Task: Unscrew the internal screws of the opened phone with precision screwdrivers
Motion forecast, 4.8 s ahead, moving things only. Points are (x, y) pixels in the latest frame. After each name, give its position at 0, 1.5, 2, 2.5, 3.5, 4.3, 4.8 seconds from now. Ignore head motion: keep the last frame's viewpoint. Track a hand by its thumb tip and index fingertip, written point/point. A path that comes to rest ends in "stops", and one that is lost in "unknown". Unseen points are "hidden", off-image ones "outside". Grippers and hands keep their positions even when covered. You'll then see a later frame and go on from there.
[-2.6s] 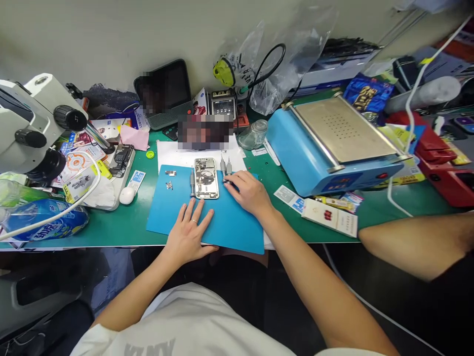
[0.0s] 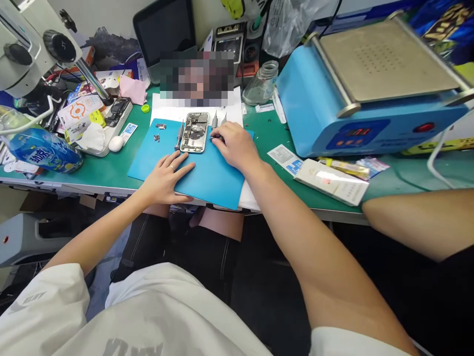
gray precision screwdriver: (224, 122) (215, 121) (219, 123) hidden hidden (224, 125) (214, 110)
left hand: (192, 202)/(194, 166) (191, 198)/(195, 166) (193, 190)/(200, 171) (194, 190)/(203, 171) (194, 198)/(202, 168) stops
right hand: (214, 141)/(209, 139) (210, 143)/(204, 140) (217, 131)/(210, 133) (210, 131)/(202, 134) (216, 125)/(207, 127) (220, 124)/(214, 123) (212, 117)/(203, 108)

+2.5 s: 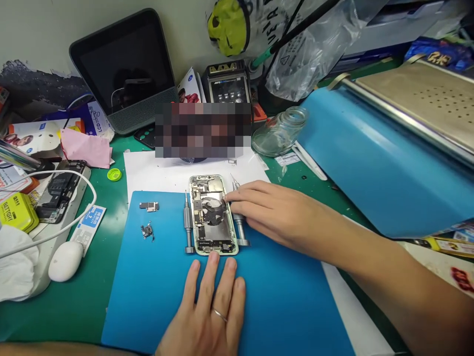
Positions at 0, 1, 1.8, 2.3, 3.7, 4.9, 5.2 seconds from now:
gray precision screwdriver: hidden hidden (257, 196) (267, 196) (269, 191) (264, 193) (260, 189)
left hand: (243, 329)/(245, 280) outside/(246, 279) outside/(247, 280) outside/(247, 281) outside/(247, 281) outside/(247, 281) outside/(248, 282)
right hand: (242, 212)/(226, 216) (247, 199)/(231, 204) (250, 195)/(235, 191) (253, 201)/(248, 198) (257, 202)/(287, 172) (255, 204)/(266, 177) (252, 193)/(242, 184)

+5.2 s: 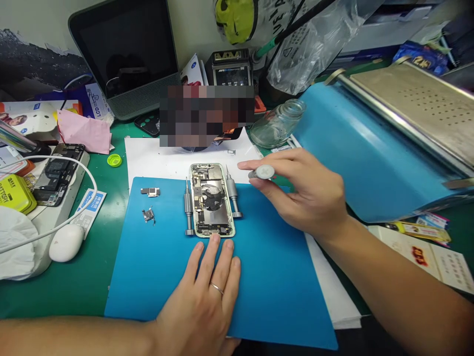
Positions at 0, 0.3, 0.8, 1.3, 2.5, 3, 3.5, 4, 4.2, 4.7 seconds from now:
gray precision screwdriver: (260, 173) (261, 171) (275, 193) (221, 225) (215, 233) (217, 227) (219, 215) (213, 232) stops
right hand: (252, 178)/(245, 167) (251, 179)/(247, 161) (247, 203)/(301, 146) (215, 234)/(219, 214) (217, 239)/(216, 226) (221, 232)/(219, 211) (221, 222)/(223, 199) (217, 239)/(214, 230) (216, 236)/(212, 228) (213, 234)/(205, 225)

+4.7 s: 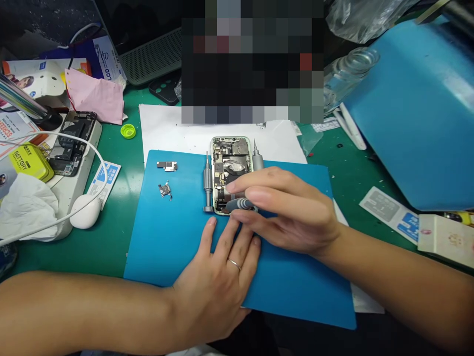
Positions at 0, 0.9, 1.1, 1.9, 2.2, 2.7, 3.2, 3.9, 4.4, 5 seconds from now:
gray precision screwdriver: (241, 204) (241, 203) (241, 201) (243, 200) (243, 201) (243, 199) (244, 197) (253, 187) (242, 205) (239, 205)
right hand: (237, 210)/(237, 196) (233, 212)/(237, 195) (236, 207)/(237, 191) (232, 208)/(241, 186) (233, 207)/(238, 184) (229, 208)/(240, 181) (232, 207)/(250, 167) (234, 199)/(251, 159) (229, 217)/(247, 181) (227, 218)/(234, 181)

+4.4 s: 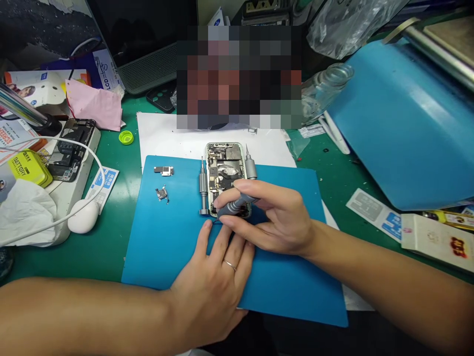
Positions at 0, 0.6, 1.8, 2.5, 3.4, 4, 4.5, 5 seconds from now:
gray precision screwdriver: (235, 206) (232, 206) (234, 197) (231, 212) (234, 207) (236, 205) (239, 203) (249, 199)
right hand: (223, 218)/(238, 183) (222, 219)/(226, 183) (217, 209)/(220, 167) (221, 221)/(211, 203) (226, 215)/(218, 191) (228, 214)/(221, 188) (229, 211)/(227, 183) (237, 204)/(254, 175)

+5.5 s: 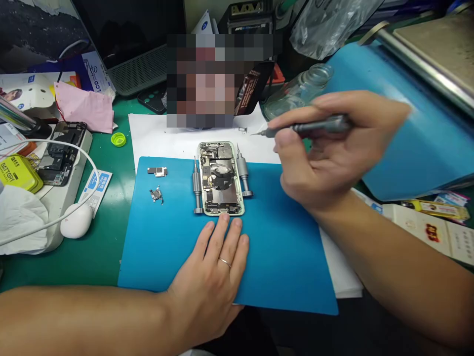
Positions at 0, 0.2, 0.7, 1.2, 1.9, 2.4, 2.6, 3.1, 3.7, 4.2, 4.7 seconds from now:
gray precision screwdriver: (302, 129) (289, 137) (263, 158) (253, 162) (264, 170) (263, 172) (259, 171) (250, 170) (250, 170) (250, 164) (251, 169)
right hand: (282, 138)/(295, 113) (268, 138)/(262, 140) (250, 147)/(250, 156) (263, 155)/(247, 156) (263, 155)/(252, 161) (261, 158)/(252, 169) (262, 154)/(258, 162) (258, 155)/(260, 162) (258, 164)/(255, 172) (256, 142)/(246, 147) (242, 148)/(246, 158)

